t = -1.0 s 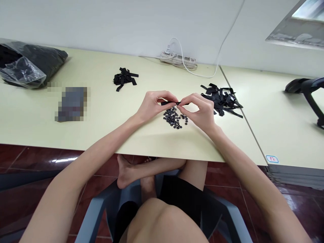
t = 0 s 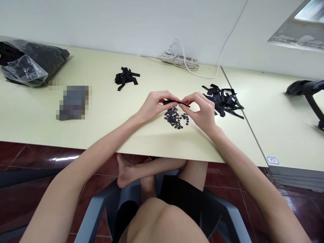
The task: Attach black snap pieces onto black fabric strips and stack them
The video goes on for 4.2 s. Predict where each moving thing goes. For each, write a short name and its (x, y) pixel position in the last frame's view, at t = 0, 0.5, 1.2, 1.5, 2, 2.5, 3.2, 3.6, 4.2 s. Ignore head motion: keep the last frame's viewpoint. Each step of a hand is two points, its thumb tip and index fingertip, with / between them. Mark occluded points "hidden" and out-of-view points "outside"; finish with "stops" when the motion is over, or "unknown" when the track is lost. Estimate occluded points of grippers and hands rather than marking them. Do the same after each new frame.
left hand: (179, 104)/(181, 103) (181, 104)/(181, 103) (179, 104)/(180, 103) (179, 104)/(180, 104) (180, 104)/(180, 104) (181, 106)/(178, 105) (173, 104)/(175, 105) stops
right hand: (182, 104)/(182, 105) (181, 103)/(182, 106) (181, 104)/(180, 104) (181, 104)/(182, 104) (183, 104)/(184, 106) (182, 105)/(182, 106) (180, 113)/(179, 114) stops

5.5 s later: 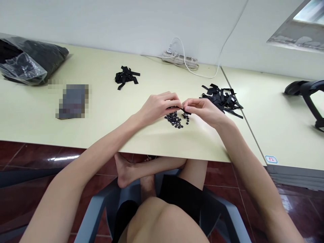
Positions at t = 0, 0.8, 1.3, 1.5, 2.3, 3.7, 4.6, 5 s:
black fabric strip: (181, 109) (182, 109) (186, 103) (186, 103) (193, 97) (177, 100) (177, 98) (169, 89)
left hand: (178, 108)/(180, 109) (180, 109)/(181, 109) (179, 106)/(180, 106) (178, 105)/(180, 106) (175, 103)/(181, 105) (176, 96)/(178, 97) (174, 98)/(172, 95) (165, 91)/(168, 87)
right hand: (182, 108)/(183, 110) (181, 107)/(184, 107) (187, 100)/(192, 99) (189, 98)/(192, 97) (194, 95)/(199, 94) (176, 107)/(179, 104) (181, 102)/(182, 100) (182, 102)/(181, 103)

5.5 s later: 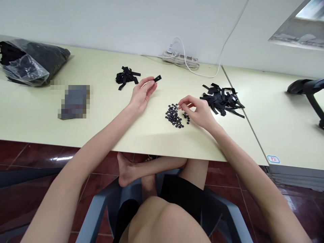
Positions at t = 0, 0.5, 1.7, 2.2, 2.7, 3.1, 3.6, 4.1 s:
black fabric strip: (156, 79) (130, 66) hidden hidden hidden hidden hidden hidden
black fabric strip: hidden hidden hidden (206, 98) (206, 96) (189, 102) (178, 100) (182, 101)
bent black fabric strip: hidden hidden hidden hidden (202, 97) (190, 93) stops
left hand: (153, 81)/(152, 79) (129, 69)/(130, 68) (162, 97)/(169, 99) (162, 99)/(169, 101) (162, 99)/(169, 102) (162, 99)/(170, 100) (179, 107)/(181, 102) (181, 107)/(178, 107)
right hand: (183, 105)/(180, 107) (173, 120)/(168, 113) (186, 103)/(182, 105) (205, 99)/(201, 97) (205, 96)/(199, 92) (189, 99)/(188, 96) stops

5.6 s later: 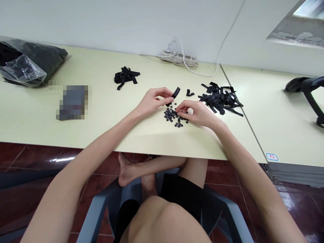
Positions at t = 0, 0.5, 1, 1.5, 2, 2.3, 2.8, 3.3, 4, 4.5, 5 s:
black fabric strip: (174, 97) (175, 98) (176, 98) (176, 101) (177, 102) (177, 101) (178, 100) (175, 94) (175, 96) (175, 96) (177, 104)
small black snap piece: (176, 111) (178, 106) (177, 105) (176, 104) hidden hidden hidden hidden hidden hidden hidden
small black snap piece: hidden hidden hidden hidden hidden hidden hidden hidden hidden (172, 117) (179, 102)
right hand: (178, 114)/(177, 114) (179, 106)/(179, 107) (179, 106)/(178, 106) (177, 106)/(178, 108) (178, 106)/(180, 108) (177, 106)/(180, 106) (177, 106)/(181, 107) (177, 115)/(177, 117) (175, 118)/(174, 118) (173, 117)/(172, 120) (180, 103)/(178, 105)

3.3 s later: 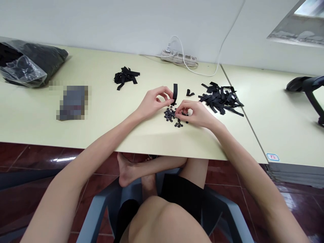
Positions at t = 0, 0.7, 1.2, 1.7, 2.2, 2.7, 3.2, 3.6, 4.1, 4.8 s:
black fabric strip: (175, 95) (175, 96) (175, 97) (176, 104) (178, 111) (178, 112) (177, 110) (176, 108) (176, 108) (175, 100)
small black snap piece: hidden hidden (172, 117) (179, 102) (179, 102) hidden hidden hidden hidden (180, 100)
left hand: (174, 101)/(172, 100) (175, 102)/(171, 100) (175, 102)/(171, 101) (175, 100)/(174, 103) (176, 105)/(174, 109) (177, 107)/(174, 110) (178, 102)/(175, 103) (180, 102)/(178, 104) (179, 105)/(176, 105) (177, 98)/(173, 100)
right hand: (177, 116)/(177, 117) (175, 118)/(174, 118) (173, 117)/(172, 120) (180, 103)/(178, 105) (179, 104)/(179, 103) (179, 105)/(177, 105) (177, 104)/(178, 102) (178, 103)/(178, 102) (177, 106)/(180, 105) (181, 101)/(181, 100)

